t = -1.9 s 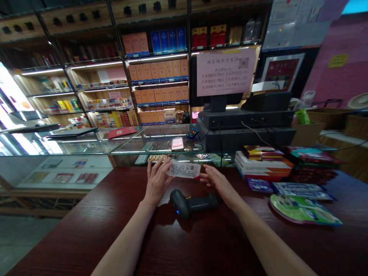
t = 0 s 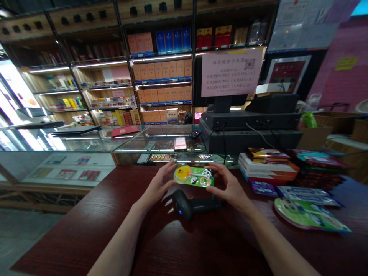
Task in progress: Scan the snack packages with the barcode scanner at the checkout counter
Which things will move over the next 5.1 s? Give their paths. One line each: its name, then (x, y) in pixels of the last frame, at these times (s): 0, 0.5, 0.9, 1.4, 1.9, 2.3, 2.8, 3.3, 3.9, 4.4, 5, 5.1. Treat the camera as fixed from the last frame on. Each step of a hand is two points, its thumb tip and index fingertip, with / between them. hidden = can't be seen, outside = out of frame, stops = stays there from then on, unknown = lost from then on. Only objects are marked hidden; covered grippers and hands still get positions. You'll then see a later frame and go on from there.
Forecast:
green panda snack pack: (194, 176) (193, 179) (192, 180) (190, 178) (200, 176) (232, 179) (276, 187) (304, 202) (313, 210) stops
left hand: (174, 180)/(173, 160) (182, 190)/(177, 162) (182, 191)/(176, 163) (180, 188)/(175, 163) (189, 185)/(186, 162) (219, 188)/(219, 164) (261, 199)/(262, 171) (294, 214)/(288, 182) (306, 221)/(295, 188) (308, 222)/(290, 187) (309, 223)/(286, 187) (311, 223)/(288, 187)
right hand: (207, 186)/(209, 164) (204, 189)/(206, 168) (204, 190)/(205, 168) (205, 191)/(202, 169) (218, 187)/(213, 166) (250, 193)/(246, 167) (299, 205)/(290, 175) (336, 221)/(315, 188) (352, 229)/(322, 194) (353, 231)/(320, 194) stops

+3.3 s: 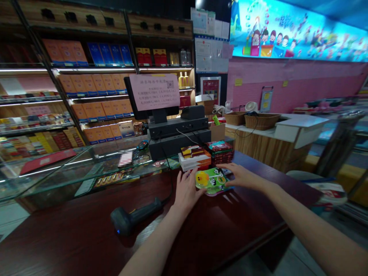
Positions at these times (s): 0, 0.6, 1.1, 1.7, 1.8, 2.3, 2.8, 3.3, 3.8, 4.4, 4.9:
green panda snack pack: (210, 179) (216, 182) stops
left hand: (204, 189)/(198, 169) (212, 191)/(205, 171) (213, 192)/(203, 172) (213, 192)/(202, 172) (214, 192)/(202, 172) (203, 188)/(196, 171) (172, 185)/(175, 177) (142, 187)/(146, 180) (112, 185)/(111, 183) (106, 170)/(101, 160) (116, 158)/(122, 155)
right hand: (226, 184)/(216, 166) (233, 186)/(222, 169) (233, 186)/(221, 169) (233, 187)/(221, 169) (233, 187)/(222, 168) (226, 176)/(218, 166) (197, 179)/(191, 171) (170, 188)/(164, 181) (160, 191)/(155, 188) (160, 197)/(155, 197) (162, 198)/(155, 196)

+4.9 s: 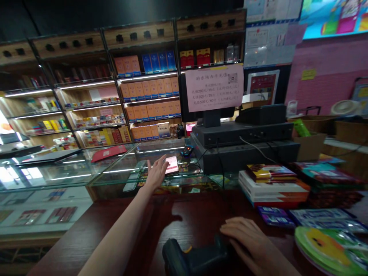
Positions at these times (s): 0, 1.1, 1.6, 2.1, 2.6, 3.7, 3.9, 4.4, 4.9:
dark red and yellow snack packet: (267, 169) (267, 169) (267, 169) (267, 169) (267, 169) (250, 168) (231, 176) (187, 199) (183, 206)
left hand: (166, 164)/(169, 161) (182, 187)/(189, 191) (193, 212)/(197, 212) (251, 216)/(248, 214) (255, 185)/(250, 179) (239, 181)/(233, 166) (218, 186)/(215, 174) (170, 206)/(172, 198) (168, 215)/(163, 192)
right hand: (231, 244)/(219, 235) (236, 242)/(223, 228) (230, 258)/(218, 238) (276, 214)/(264, 202) (307, 184)/(299, 173) (276, 180)/(270, 162) (253, 186)/(248, 171) (208, 206)/(204, 197) (201, 207)/(198, 202)

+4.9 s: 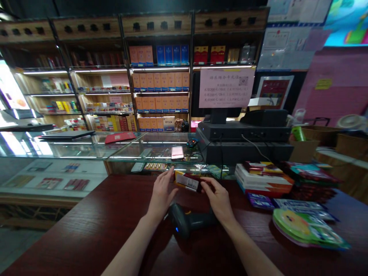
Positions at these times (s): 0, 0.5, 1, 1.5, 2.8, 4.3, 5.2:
black handheld barcode scanner: (190, 221) (190, 221) (190, 221) (187, 221) (193, 205) (187, 228) (187, 228)
dark red and yellow snack packet: (187, 182) (185, 184) (178, 178) (167, 175) (163, 175) (179, 179) (189, 186)
left hand: (175, 187)/(173, 168) (175, 188)/(177, 171) (167, 186)/(166, 169) (160, 184)/(157, 169) (156, 183)/(153, 169) (168, 185)/(167, 170) (175, 187)/(179, 175)
right hand: (202, 182)/(200, 180) (201, 183)/(198, 180) (198, 194)/(196, 183) (197, 233)/(184, 206) (200, 219)/(191, 191) (200, 189)/(197, 184) (203, 184)/(202, 185)

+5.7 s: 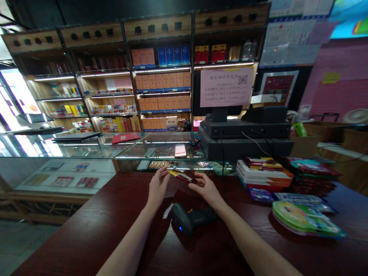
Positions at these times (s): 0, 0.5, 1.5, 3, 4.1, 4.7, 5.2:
dark red and yellow snack packet: (181, 176) (161, 187) (150, 194) (155, 194) stops
left hand: (168, 175)/(168, 168) (146, 183)/(147, 181) (138, 193)/(137, 187) (162, 180)/(159, 176) (244, 170)/(239, 162) (259, 167)/(248, 152) (253, 170)/(248, 153)
right hand: (189, 185)/(194, 175) (171, 199)/(172, 178) (158, 207)/(156, 185) (197, 190)/(193, 176) (278, 174)/(271, 161) (275, 169)/(275, 151) (277, 171)/(276, 153)

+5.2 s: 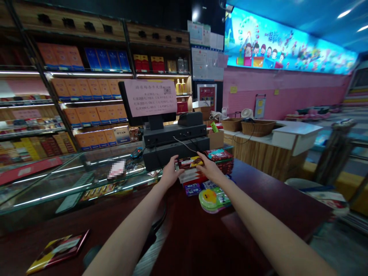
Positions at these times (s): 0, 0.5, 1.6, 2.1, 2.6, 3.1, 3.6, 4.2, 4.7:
black handheld barcode scanner: (93, 257) (93, 257) (93, 257) (93, 257) (93, 257) (86, 273) (83, 267) (85, 241) (84, 245)
dark red and yellow snack packet: (190, 163) (172, 171) (122, 201) (121, 206) (115, 204) (92, 203) (90, 205) (95, 203) (95, 204)
left hand: (182, 171)/(178, 156) (159, 185)/(154, 166) (104, 219)/(99, 196) (103, 214)/(101, 197) (99, 216)/(94, 199) (75, 222)/(65, 207) (74, 223)/(64, 208) (80, 221)/(70, 207) (81, 221)/(70, 207)
right hand: (198, 166)/(196, 152) (178, 178)/(178, 158) (126, 202)/(139, 190) (127, 202)/(135, 198) (128, 205)/(136, 196) (128, 269)/(117, 229) (128, 252)/(112, 231) (125, 237)/(121, 206) (125, 240)/(119, 209)

